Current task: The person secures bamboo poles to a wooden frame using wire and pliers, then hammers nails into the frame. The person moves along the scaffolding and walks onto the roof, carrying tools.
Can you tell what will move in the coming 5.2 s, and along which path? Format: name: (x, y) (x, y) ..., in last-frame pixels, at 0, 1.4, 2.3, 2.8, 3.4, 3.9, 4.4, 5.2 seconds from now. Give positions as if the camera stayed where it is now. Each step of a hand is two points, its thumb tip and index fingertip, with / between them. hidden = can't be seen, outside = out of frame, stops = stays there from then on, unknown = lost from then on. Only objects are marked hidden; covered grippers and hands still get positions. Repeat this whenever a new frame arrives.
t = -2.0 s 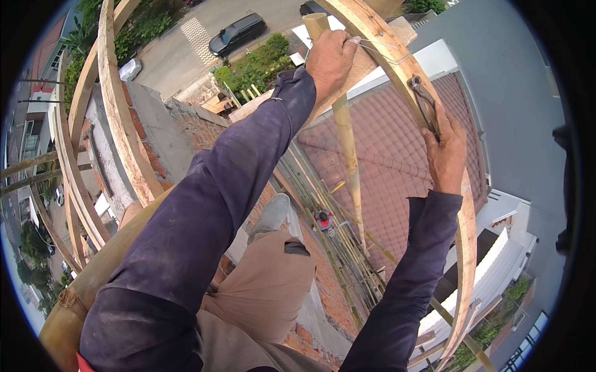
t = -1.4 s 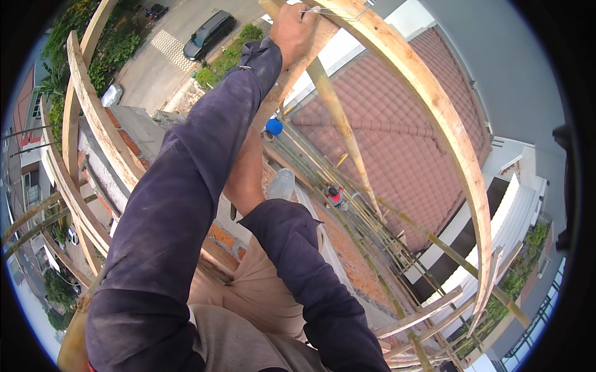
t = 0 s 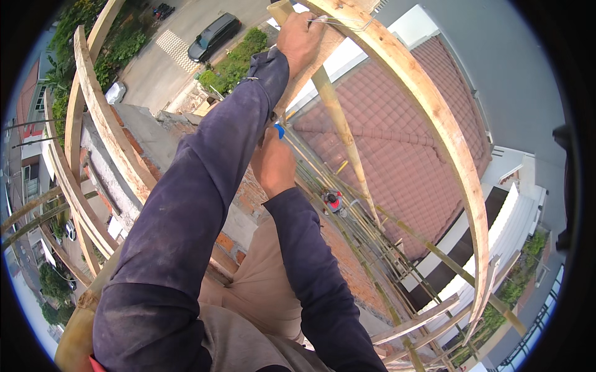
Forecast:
dark metal pliers: (268, 126) (255, 136) stops
thin silver tie wire: (341, 21) outside outside outside outside (375, 1) outside (357, 2)
left hand: (323, 20)/(315, 21) outside/(298, 2) outside/(343, 2) outside (375, 10)/outside (373, 5)/outside (368, 4)/outside (358, 4)/outside
right hand: (253, 142)/(268, 142) outside/(370, 4) outside outside/(388, 10) (376, 6)/(379, 8) (381, 6)/(381, 4) outside (367, 3)/(363, 6)

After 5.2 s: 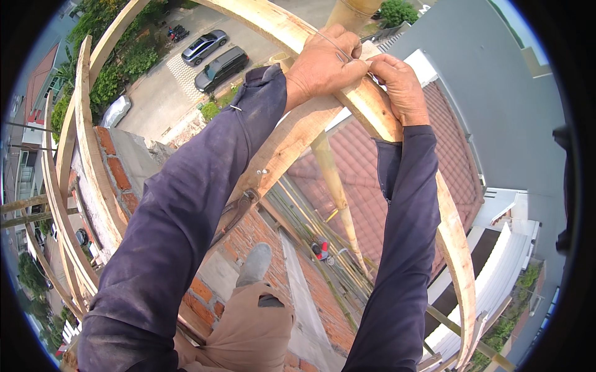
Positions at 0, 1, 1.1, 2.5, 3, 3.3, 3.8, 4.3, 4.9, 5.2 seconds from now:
thin silver tie wire: (361, 61) (343, 71) (339, 70) (338, 72) (341, 66) (344, 72) (337, 68) (335, 72) (337, 68) (324, 67)
left hand: (362, 65)/(355, 49) (328, 74)/(327, 70) (331, 71)/(331, 68) (348, 58)/(347, 56) (351, 69)/(336, 66) (344, 68)/(344, 61) (359, 65)/(351, 65) (359, 64)/(351, 64) (330, 33)/(322, 28) (331, 38)/(325, 32)
right hand: (372, 64)/(367, 66) (372, 66)/(367, 70) (372, 68)/(368, 70) (348, 84)/(355, 83) (346, 80)/(355, 86) (349, 81)/(357, 86) (349, 81)/(358, 88) (335, 82)/(344, 90) (337, 79)/(342, 88) (339, 82)/(347, 91)

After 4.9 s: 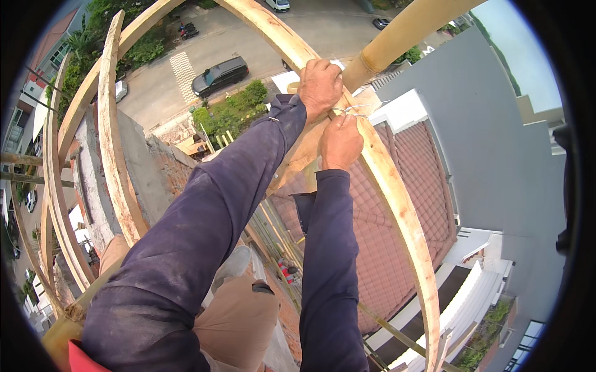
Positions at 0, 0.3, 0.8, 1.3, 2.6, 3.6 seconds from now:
thin silver tie wire: (349, 112) (341, 109) (332, 111) (326, 113) (359, 121) (359, 121)
right hand: (341, 115)/(343, 121) (343, 117)/(346, 125) (360, 119)/(364, 119) (358, 114)/(359, 108) (365, 192)/(385, 165) (228, 191)/(271, 197)

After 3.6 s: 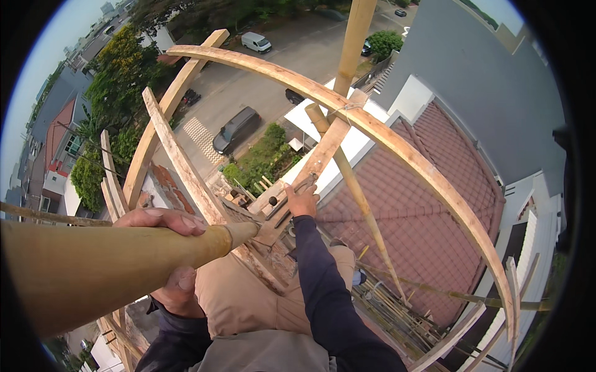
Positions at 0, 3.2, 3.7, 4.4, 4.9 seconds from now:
dark metal pliers: (293, 193) (369, 98) (359, 93) (369, 111) (365, 135)
thin silver tie wire: (348, 108) (331, 110) (328, 110) (334, 110) (345, 113)
right hand: (290, 187)/(320, 185) (373, 114)/(363, 105) (364, 106)/(354, 97) (373, 118)/(375, 113) (362, 145)/(370, 149)

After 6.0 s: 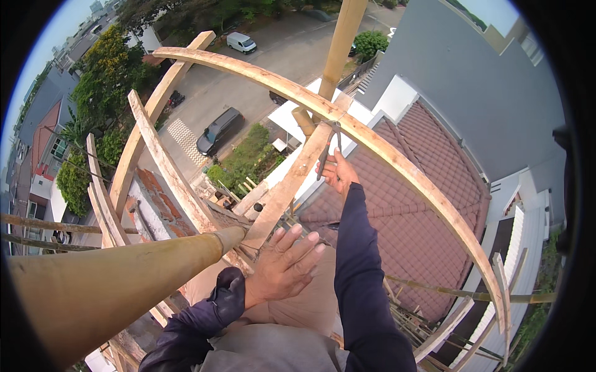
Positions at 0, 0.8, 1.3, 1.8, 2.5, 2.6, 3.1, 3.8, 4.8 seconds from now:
dark metal pliers: (331, 146) (335, 139) (325, 140) (333, 144) (341, 145) (346, 149) (325, 147) (355, 138) (321, 147)
left hand: (310, 262)/(313, 238) (328, 185)/(327, 180) (193, 284)/(127, 248) (191, 264)/(142, 234) (173, 273)/(116, 252) (174, 275)/(113, 259) (186, 264)/(135, 236) (199, 259)/(157, 231) (191, 263)/(142, 233)
right hand: (338, 148)/(325, 158) (324, 159)/(345, 143) (323, 143)/(319, 146) (328, 160)/(343, 138) (344, 165)/(348, 161) (348, 166)/(352, 162) (322, 147)/(315, 147) (355, 151)/(368, 140) (318, 145)/(311, 146)

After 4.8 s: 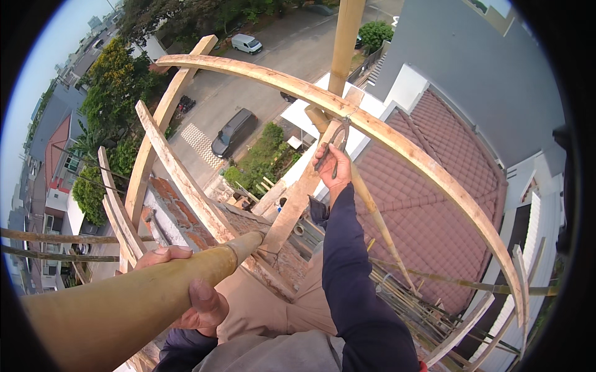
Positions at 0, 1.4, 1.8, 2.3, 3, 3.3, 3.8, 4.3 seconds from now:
dark metal pliers: (335, 145) (334, 143) (341, 149) (349, 155) (359, 123) (355, 123) (365, 139) (341, 146)
left hand: (200, 284)/(151, 253) (201, 288)/(137, 258) (206, 287)/(145, 259) (201, 290)/(129, 264) (202, 289)/(149, 254) (201, 289)/(148, 254) (198, 291)/(138, 261) (201, 291)/(154, 255)
right hand: (332, 144)/(325, 145) (332, 144)/(327, 144) (338, 158)/(342, 150) (340, 172)/(349, 157) (364, 134)/(366, 130) (358, 138)/(363, 136) (369, 157)/(372, 155) (336, 148)/(332, 155)

